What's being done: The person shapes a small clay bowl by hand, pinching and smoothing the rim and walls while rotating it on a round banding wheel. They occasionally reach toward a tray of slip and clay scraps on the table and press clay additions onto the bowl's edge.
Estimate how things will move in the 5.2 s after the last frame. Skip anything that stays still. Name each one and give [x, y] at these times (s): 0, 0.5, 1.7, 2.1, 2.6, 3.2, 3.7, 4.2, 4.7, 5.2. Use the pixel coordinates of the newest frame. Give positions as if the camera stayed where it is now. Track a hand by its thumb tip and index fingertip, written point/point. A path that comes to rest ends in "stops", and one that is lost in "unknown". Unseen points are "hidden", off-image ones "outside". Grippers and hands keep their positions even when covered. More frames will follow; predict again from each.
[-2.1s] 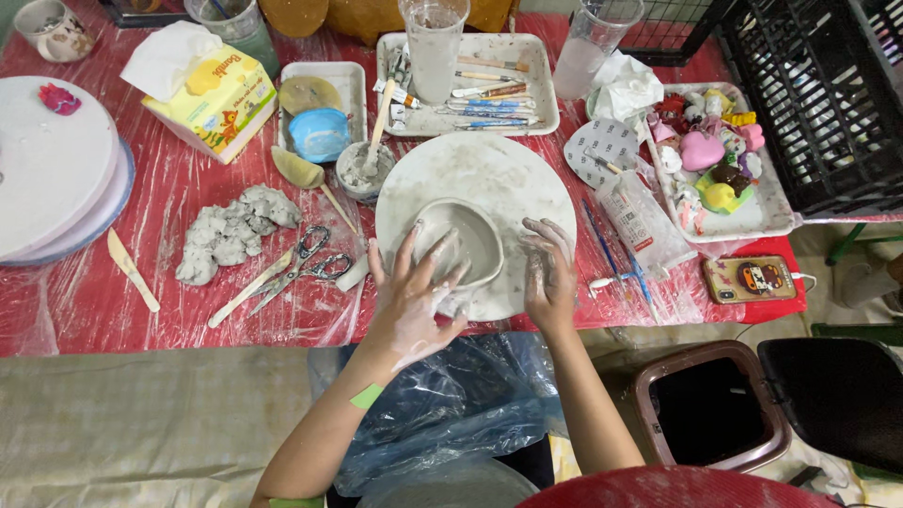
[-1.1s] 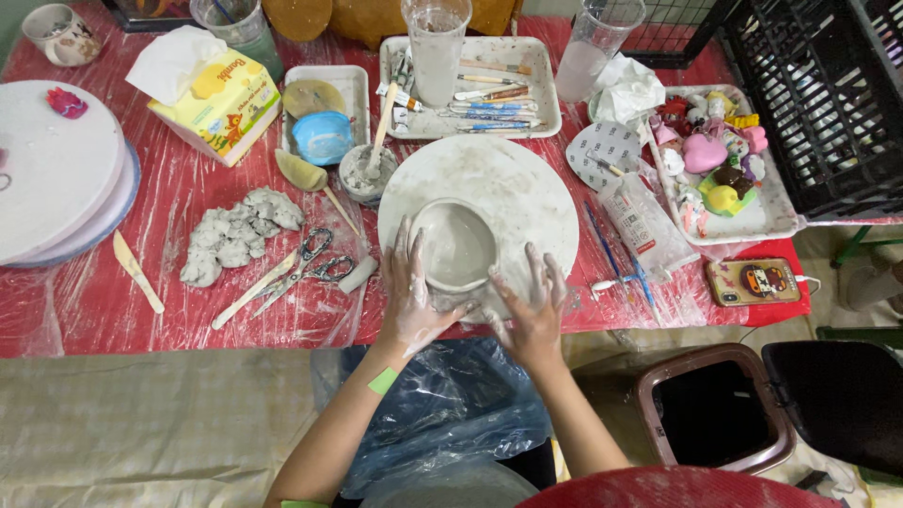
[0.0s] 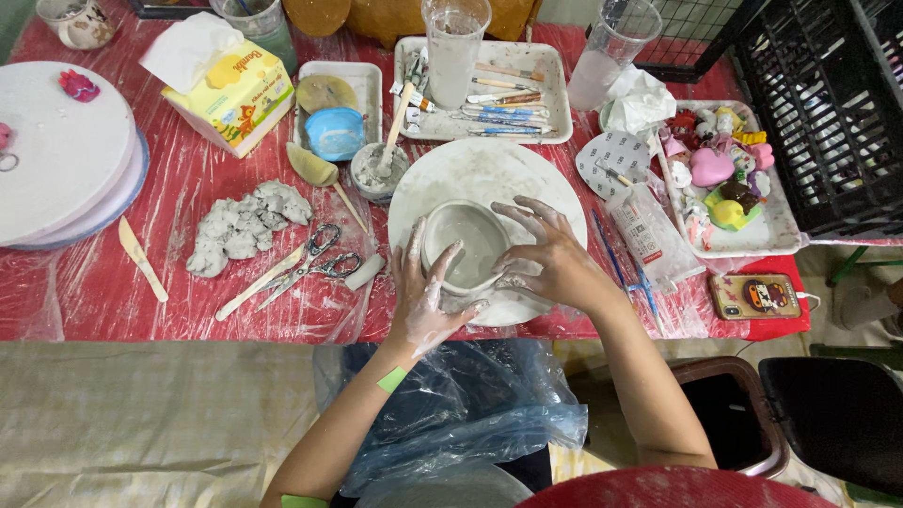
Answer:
small gray clay bowl: [466, 247] [462, 249] [533, 249] [533, 247] [508, 259] [455, 240] stops
left hand: [480, 309]/[456, 243] [485, 299]/[421, 226] [513, 325]/[478, 237] [513, 324]/[481, 239] [466, 313]/[442, 216] [464, 297]/[451, 281] [477, 289]/[468, 280] [468, 292]/[463, 285] [476, 286]/[460, 263] [458, 290]/[448, 282]
right hand: [508, 290]/[497, 262] [503, 309]/[507, 264] [611, 230]/[586, 199] [599, 227]/[577, 207] [599, 265]/[583, 250] [512, 278]/[501, 252] [507, 287]/[498, 259] [479, 319]/[470, 282] [480, 299]/[481, 267] [458, 321]/[469, 278]

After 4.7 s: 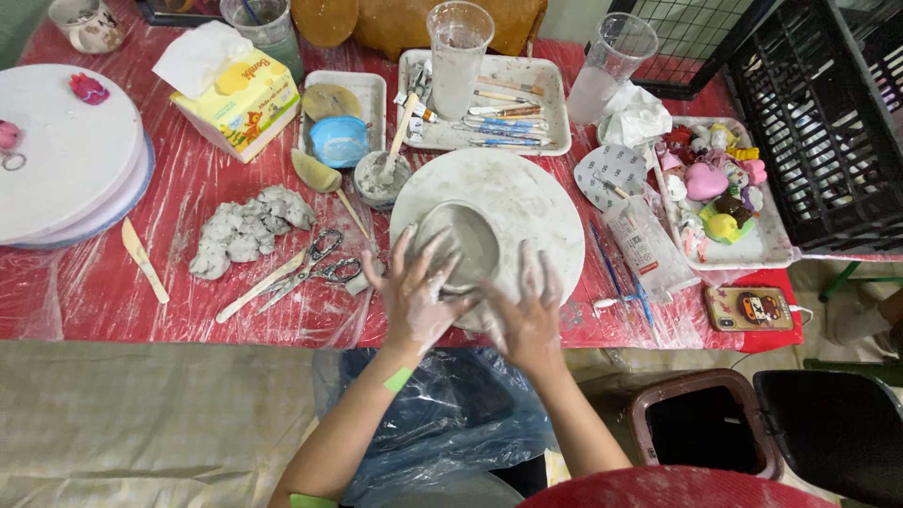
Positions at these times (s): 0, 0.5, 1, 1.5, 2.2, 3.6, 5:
small gray clay bowl: [457, 247] [458, 246] [461, 248] [461, 250] [463, 252] [522, 238] [535, 248]
left hand: [476, 295]/[460, 272] [458, 298]/[448, 290] [467, 303]/[449, 289] [469, 304]/[449, 291] [489, 314]/[453, 248] [247, 239]/[222, 215] [201, 198]/[200, 188]
right hand: [480, 308]/[481, 276] [458, 329]/[470, 287] [488, 309]/[492, 276] [505, 296]/[503, 269] [527, 270]/[524, 247] [523, 243]/[535, 209] [434, 289]/[426, 269]

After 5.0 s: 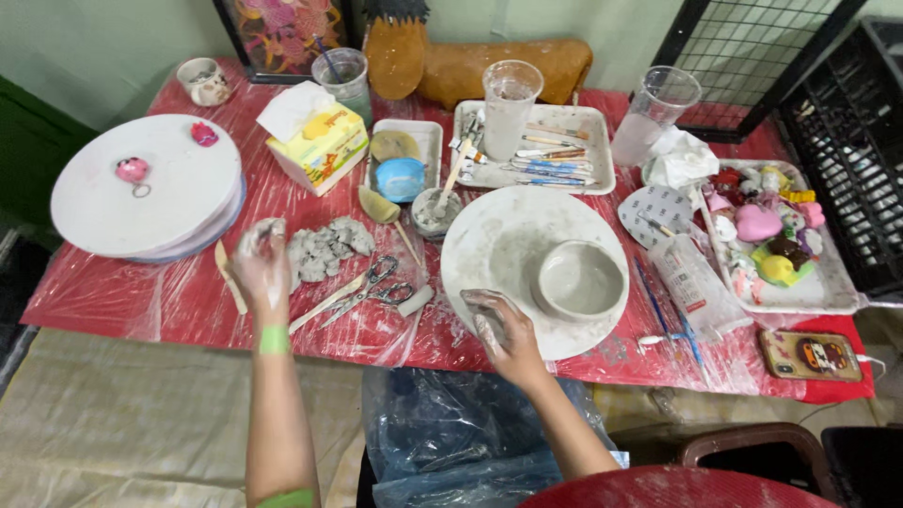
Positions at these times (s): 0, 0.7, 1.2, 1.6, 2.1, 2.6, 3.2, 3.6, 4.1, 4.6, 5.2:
small gray clay bowl: [580, 279] [580, 279] [580, 279] [564, 300] [567, 299] [568, 300] [569, 298] [570, 302] [565, 302] [565, 301] [587, 270]
left hand: [278, 227]/[277, 218] [496, 354]/[513, 329] [493, 349]/[496, 316] [493, 347]/[494, 310] [500, 357]/[499, 317] [502, 359]/[499, 321] [505, 350]/[502, 313] [578, 270]/[584, 257] [564, 264]/[559, 240] [555, 257]/[559, 243] [519, 301]/[523, 276]
right hand: [478, 321]/[472, 300] [535, 356]/[536, 342] [630, 284]/[626, 275] [598, 265]/[592, 254] [592, 272]/[580, 252] [588, 273]/[592, 264] [591, 276]/[592, 259] [591, 276]/[596, 260] [592, 270]/[595, 255] [587, 273]/[591, 259] [591, 252]/[599, 224]

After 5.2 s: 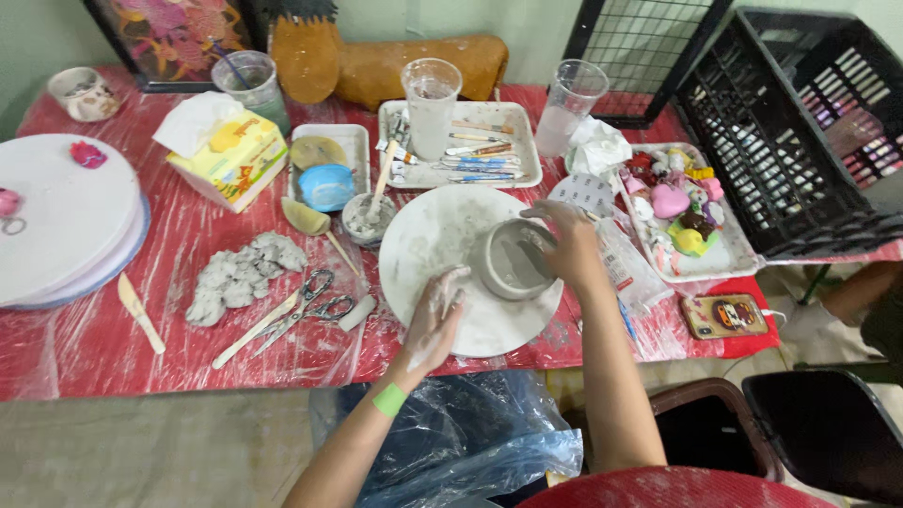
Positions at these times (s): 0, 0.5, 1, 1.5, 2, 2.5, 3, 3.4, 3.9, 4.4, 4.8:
small gray clay bowl: [519, 258] [518, 252] [521, 270] [527, 291] [528, 287] [518, 259] [518, 259] [518, 259] [518, 259] [518, 259] [526, 286]
clay-smeared white banding wheel: [471, 271] [473, 268] [472, 281] [473, 294] [474, 295] [476, 288] [468, 275] stops
small lump of gray clay: hidden hidden hidden hidden hidden hidden hidden hidden hidden [440, 268] [473, 263]
left hand: [462, 296]/[463, 270] [470, 311]/[470, 281] [461, 299]/[462, 271] [463, 310]/[463, 279] [470, 324]/[467, 288] [464, 315]/[465, 284] [253, 314]/[230, 282] [269, 320]/[237, 289] [274, 326]/[237, 296] [355, 288]/[337, 259] [485, 270]/[484, 245]
right hand: [525, 240]/[529, 213] [520, 226]/[508, 202] [523, 244]/[510, 228] [518, 264]/[506, 261] [526, 267]/[510, 249] [535, 230]/[529, 220] [313, 271]/[281, 257] [307, 254]/[296, 253] [314, 254]/[305, 254] [442, 284]/[431, 260] [531, 263]/[529, 248]

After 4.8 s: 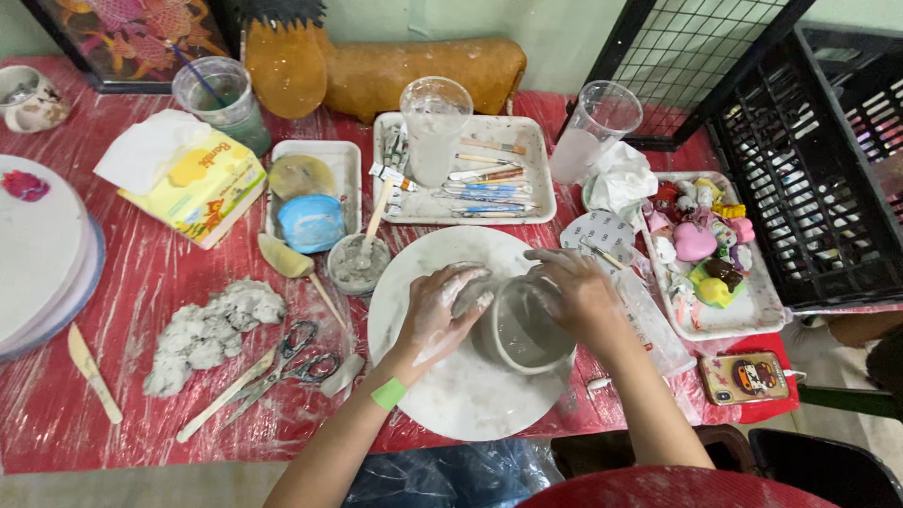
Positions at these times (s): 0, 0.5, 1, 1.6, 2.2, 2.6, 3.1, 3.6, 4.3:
small gray clay bowl: [531, 326] [527, 331] [527, 333] [526, 339] [527, 342] [528, 341] [528, 342] [527, 342] [508, 285]
small lump of gray clay: [473, 292] [456, 302] [457, 305] [467, 294] [460, 302] [460, 305] [460, 305] [459, 308] hidden
left hand: [485, 300]/[485, 272] [467, 300]/[467, 281] [470, 308]/[472, 287] [478, 295]/[478, 279] [473, 302]/[474, 287] [473, 304]/[475, 290] [473, 308]/[476, 292] [474, 307]/[476, 293] [466, 365]/[449, 320]
right hand: [535, 293]/[534, 276] [520, 300]/[509, 284] [518, 298]/[506, 279] [519, 299]/[510, 282] [517, 309]/[514, 293] [525, 307]/[512, 285] [531, 306]/[506, 281] [533, 306]/[510, 276] [516, 315]/[511, 281]

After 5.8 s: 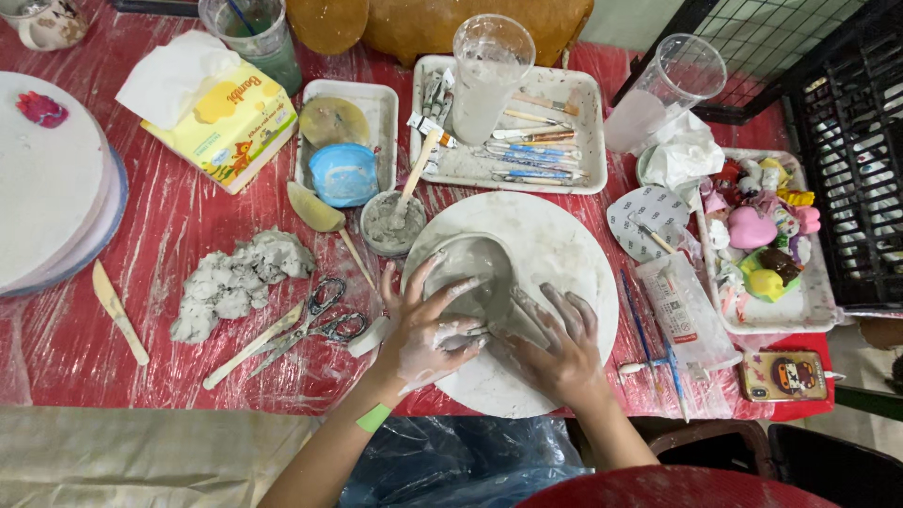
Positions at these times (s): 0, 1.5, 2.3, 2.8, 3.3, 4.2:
left hand: [478, 348]/[469, 335] [466, 342]/[460, 324] [461, 339]/[453, 321] stops
right hand: [504, 343]/[509, 327] [500, 349]/[490, 315] [505, 343]/[494, 328] [496, 336]/[494, 321] [502, 335]/[485, 316] [500, 331]/[490, 313]

